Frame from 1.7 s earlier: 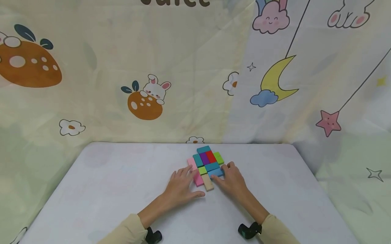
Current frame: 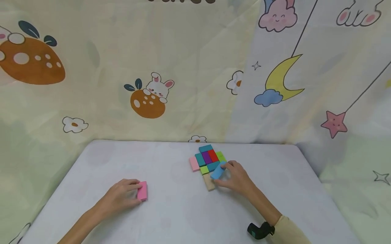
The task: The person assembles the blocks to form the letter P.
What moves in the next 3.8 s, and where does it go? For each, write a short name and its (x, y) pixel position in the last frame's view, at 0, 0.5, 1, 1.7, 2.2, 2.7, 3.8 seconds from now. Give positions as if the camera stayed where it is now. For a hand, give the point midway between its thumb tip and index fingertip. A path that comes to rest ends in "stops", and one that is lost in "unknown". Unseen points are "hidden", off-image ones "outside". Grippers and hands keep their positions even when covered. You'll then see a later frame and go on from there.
bright pink block: (142, 190) (137, 183) (130, 179) stops
long light blue block: (218, 171) (163, 190) (128, 208) (123, 205) (122, 203) stops
left hand: (142, 195) (135, 187) (127, 184) (125, 183) (125, 183) (125, 184) (125, 191)
right hand: (219, 176) (164, 197) (128, 217) (120, 213) (119, 210) (119, 209) (168, 190)

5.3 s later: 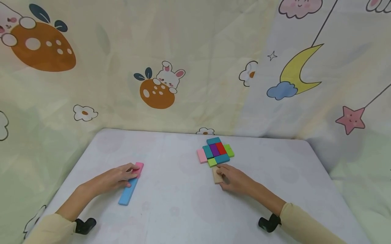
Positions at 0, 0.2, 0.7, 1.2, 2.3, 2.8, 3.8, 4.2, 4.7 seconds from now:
natural wood block: (217, 175) (214, 176) (183, 166) (142, 156) (139, 157) stops
left hand: (136, 183) (135, 182) (134, 182) (135, 182) (133, 182) (134, 182) (138, 175) stops
right hand: (219, 181) (215, 181) (183, 170) (142, 159) (142, 162) (142, 161) (148, 157) (186, 158) (224, 167)

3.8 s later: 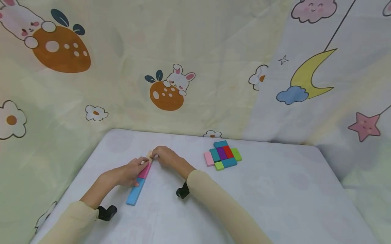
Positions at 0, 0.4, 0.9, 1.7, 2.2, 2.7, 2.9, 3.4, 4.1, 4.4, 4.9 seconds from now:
teal block: (229, 162) (229, 162) (228, 163) (229, 178) (229, 180) (199, 168) (179, 156) (153, 151) stops
left hand: (146, 175) (146, 174) (147, 174) (146, 174) (146, 174) (145, 175) (146, 176) (144, 182) stops
right hand: (155, 158) (193, 160) (232, 170) (232, 183) (230, 185) (198, 171) (179, 159) (152, 152) stops

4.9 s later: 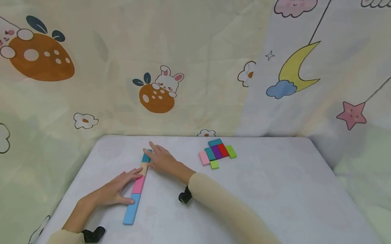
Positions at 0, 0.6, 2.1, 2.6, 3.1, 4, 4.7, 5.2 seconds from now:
lime green rectangular block: (231, 152) (231, 152) (233, 154) (221, 148) (160, 148) (149, 144) stops
right hand: (145, 159) (219, 184) (234, 155) (219, 149) (161, 150) (148, 145) stops

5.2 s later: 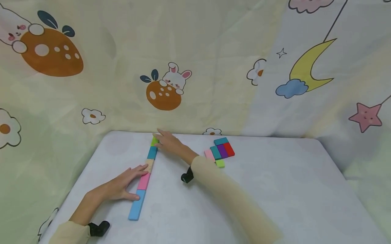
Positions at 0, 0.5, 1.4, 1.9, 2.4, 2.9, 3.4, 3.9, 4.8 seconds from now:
red block: (229, 149) (230, 149) (232, 148) (190, 146) (168, 140) stops
right hand: (154, 142) (215, 155) (234, 153) (191, 147) (169, 141) (165, 142) (165, 143) (203, 144) (219, 150)

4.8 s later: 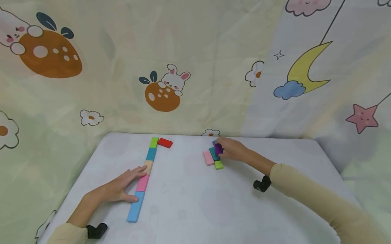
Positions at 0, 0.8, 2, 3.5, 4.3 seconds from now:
purple block: (219, 149) (177, 153) stops
teal block: (215, 142) (215, 142) (215, 142) (193, 168) (180, 164)
right hand: (218, 151) (177, 156) (193, 145) (192, 167) (179, 167)

